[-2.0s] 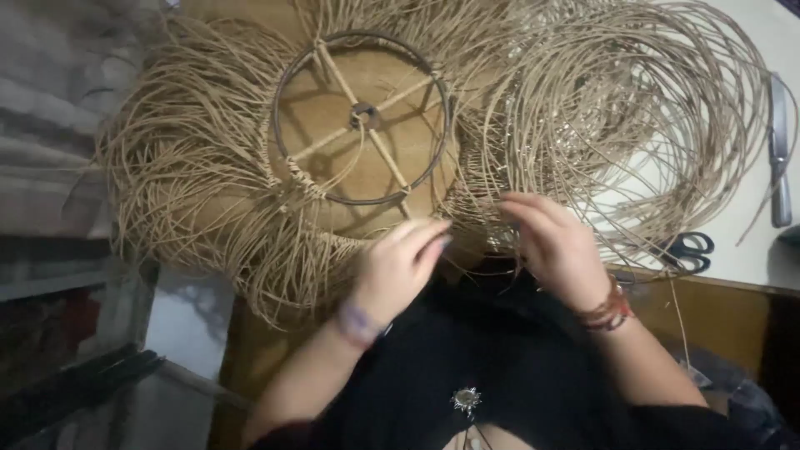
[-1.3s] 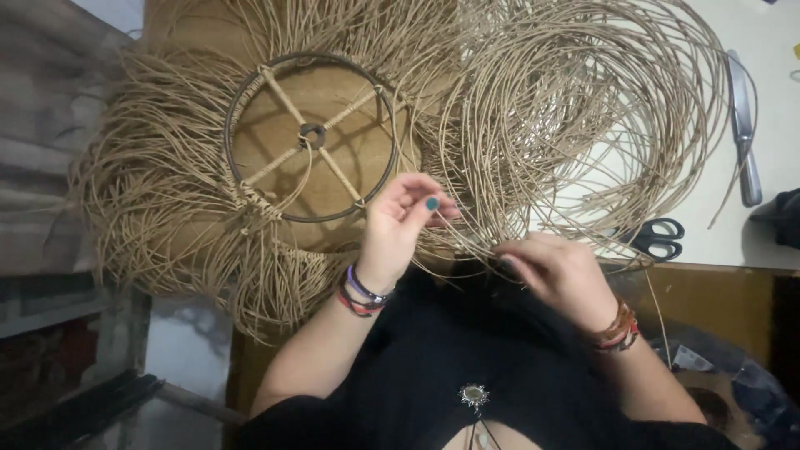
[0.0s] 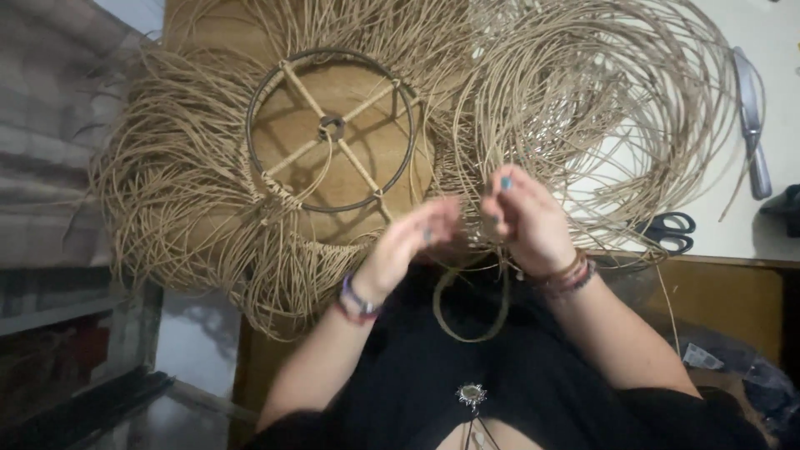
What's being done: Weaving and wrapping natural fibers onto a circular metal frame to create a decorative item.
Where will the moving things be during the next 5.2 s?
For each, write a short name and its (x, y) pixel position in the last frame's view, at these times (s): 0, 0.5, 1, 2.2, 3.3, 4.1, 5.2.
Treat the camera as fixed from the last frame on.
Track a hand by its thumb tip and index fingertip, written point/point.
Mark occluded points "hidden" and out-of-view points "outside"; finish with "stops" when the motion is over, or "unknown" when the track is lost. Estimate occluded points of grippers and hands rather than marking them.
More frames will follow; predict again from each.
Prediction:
tan fiber strand: (472, 339) (466, 197) (470, 178) (420, 216) (401, 277) (375, 264) (379, 224)
left hand: (435, 224)/(454, 200) (433, 215)/(442, 214) (461, 131)/(502, 121) (417, 209)/(436, 208) (405, 302)/(369, 236) (319, 281)/(336, 282) (402, 269)/(408, 264)
right hand: (501, 180)/(492, 187) (542, 146)/(535, 153) (480, 203)/(473, 222) (431, 226)/(412, 210) (429, 270)/(435, 266) (435, 253)/(419, 239) (403, 270)/(384, 243)

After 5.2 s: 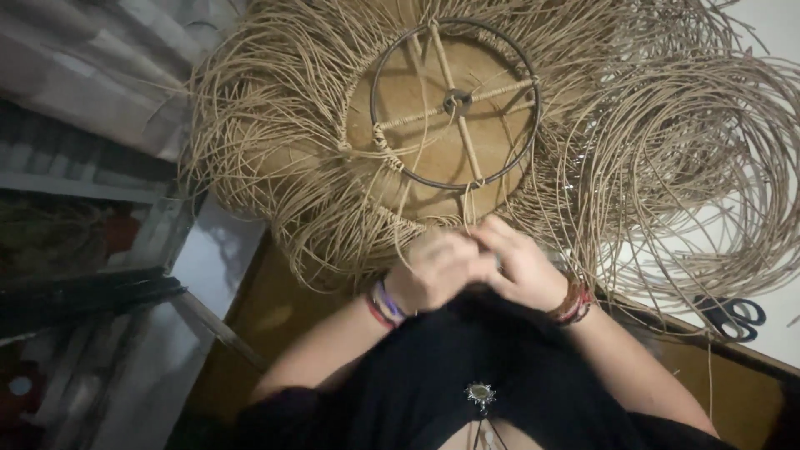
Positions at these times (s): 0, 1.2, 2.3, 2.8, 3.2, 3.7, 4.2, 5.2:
tan fiber strand: (470, 215) (465, 239) (449, 192) (452, 210) (452, 244) (454, 242) (451, 239) (336, 212)
left hand: (483, 265)/(489, 263) (451, 268)/(457, 256) (376, 99)/(386, 142) (415, 234)/(418, 257) (431, 201)/(433, 166) (438, 196)/(459, 196) (460, 195)/(454, 187) (326, 269)/(326, 243)
right hand: (476, 266)/(463, 234) (471, 237)/(460, 241) (471, 232)/(470, 228) (463, 231)/(437, 222) (446, 247)/(442, 246) (459, 187)/(444, 172) (462, 185)/(446, 176) (434, 116)/(411, 79)

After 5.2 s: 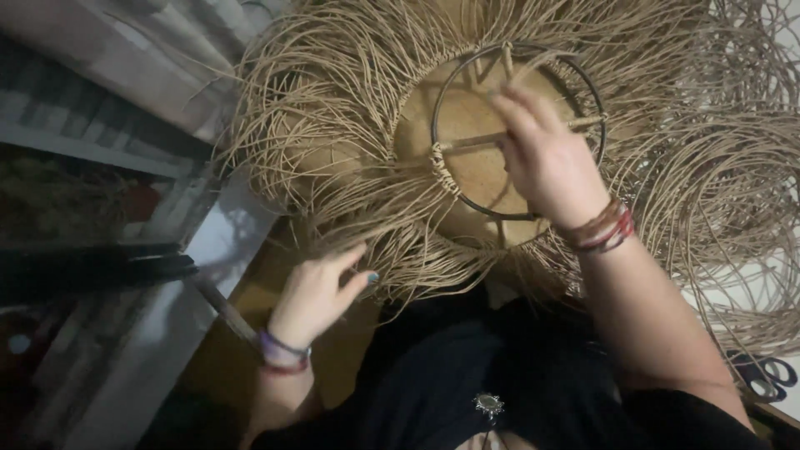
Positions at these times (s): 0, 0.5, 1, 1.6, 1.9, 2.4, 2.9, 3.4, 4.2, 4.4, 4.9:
tan fiber strand: (381, 222) (429, 200) hidden hidden hidden hidden hidden hidden hidden hidden hidden
tan fiber strand: hidden hidden hidden hidden (670, 208) (657, 271) (610, 281) (563, 321) (591, 364) (595, 278) (616, 292)
left hand: (365, 280)/(368, 253) (417, 167)/(429, 135) (469, 252)/(467, 220) (670, 196)/(647, 187) (695, 158)/(700, 161) (652, 184)/(665, 200) (560, 306)/(558, 328) (608, 225)/(629, 227) (603, 218)/(625, 229) (600, 187)/(628, 195) (649, 258)/(657, 284)
right hand: (504, 142)/(488, 102) (474, 202)/(478, 211) (504, 236)/(501, 208) (677, 315)/(677, 302) (699, 319)/(693, 310) (736, 316)/(701, 255) (699, 224)/(672, 190) (563, 288)/(547, 296) (579, 280)/(554, 305) (601, 284)/(569, 286) (595, 289)/(576, 318)

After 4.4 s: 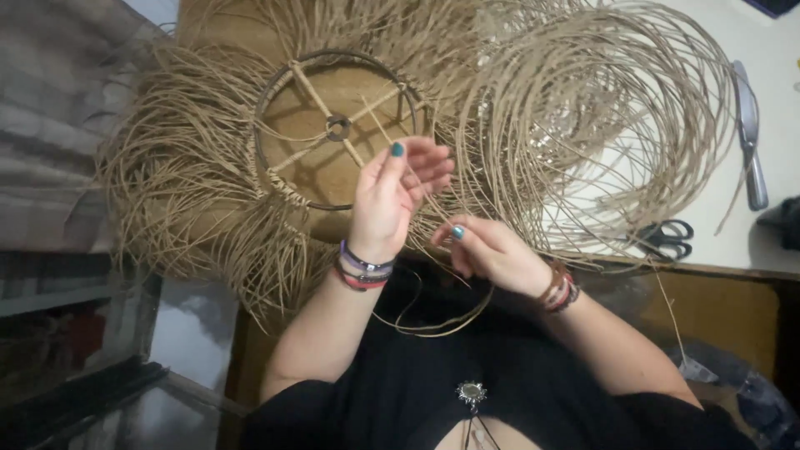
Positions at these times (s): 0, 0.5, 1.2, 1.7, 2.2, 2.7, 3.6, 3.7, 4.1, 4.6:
tan fiber strand: (444, 222) (463, 227) (410, 271) (396, 244) (361, 278) (344, 201) (382, 194) (388, 208) (380, 234) (373, 283)
left hand: (399, 145)/(428, 141) (461, 187)/(483, 205) (331, 242)/(302, 191) (328, 274)/(339, 267) (277, 320)/(294, 318) (361, 215)/(343, 166) (381, 193)/(385, 189) (369, 188)/(376, 182) (376, 249)/(356, 219) (309, 323)/(310, 285)
right hand: (456, 225)/(437, 239) (452, 232)/(453, 264) (467, 246)/(462, 250) (466, 231)/(449, 230) (446, 258)/(429, 248) (362, 189)/(344, 174) (408, 222)/(402, 206) (408, 234)/(398, 223) (396, 238)/(386, 240) (400, 234)/(392, 238)

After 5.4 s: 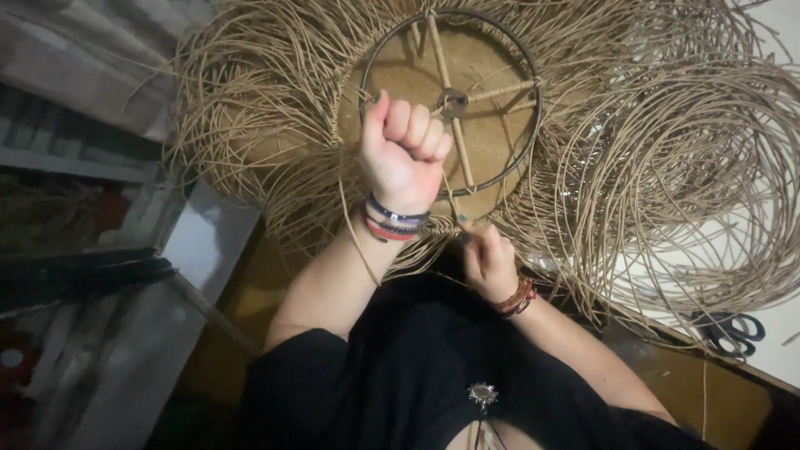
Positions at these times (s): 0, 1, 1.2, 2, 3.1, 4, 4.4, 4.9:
tan fiber strand: (448, 196) (442, 282) (433, 282) (413, 283) hidden hidden hidden hidden
tan fiber strand: hidden hidden hidden hidden hidden (575, 75) (585, 245) (564, 375)
left hand: (383, 93)/(392, 142) (429, 197)/(447, 184) (427, 199)/(435, 217) (420, 209)/(435, 224) (605, 225)/(590, 219) (529, 109)/(560, 104) (510, 219)/(527, 220) (551, 250)/(582, 252)
right hand: (469, 238)/(467, 233) (462, 264)/(461, 260) (477, 219)/(460, 208) (436, 196)/(451, 190) (622, 280)/(615, 261) (678, 328)/(677, 323) (748, 250)/(702, 248) (685, 216)/(656, 216)

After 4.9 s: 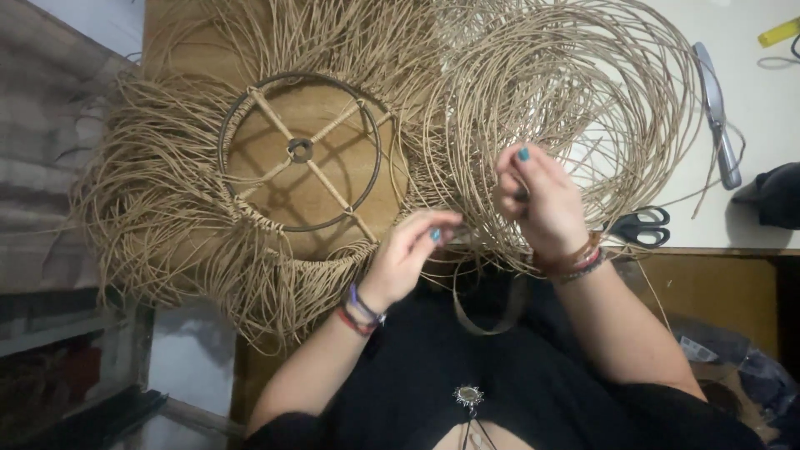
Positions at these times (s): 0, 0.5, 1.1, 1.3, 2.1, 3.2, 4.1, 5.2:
tan fiber strand: (490, 331) (434, 175) (431, 213) (394, 234) (400, 249) (400, 258) (374, 263) (338, 303)
left hand: (432, 229)/(457, 219) (419, 97)/(446, 94) (387, 176)/(421, 149) (321, 151)/(349, 141) (373, 203)/(407, 216) (294, 246)/(294, 249) (292, 299)/(301, 294) (257, 357)/(277, 347)
right hand: (522, 153)/(502, 163) (527, 178)/(491, 180) (449, 231)/(433, 245) (424, 258)/(425, 277) (411, 248)/(398, 256) (513, 253)/(509, 262) (454, 249)/(457, 248) (414, 273)/(411, 269)

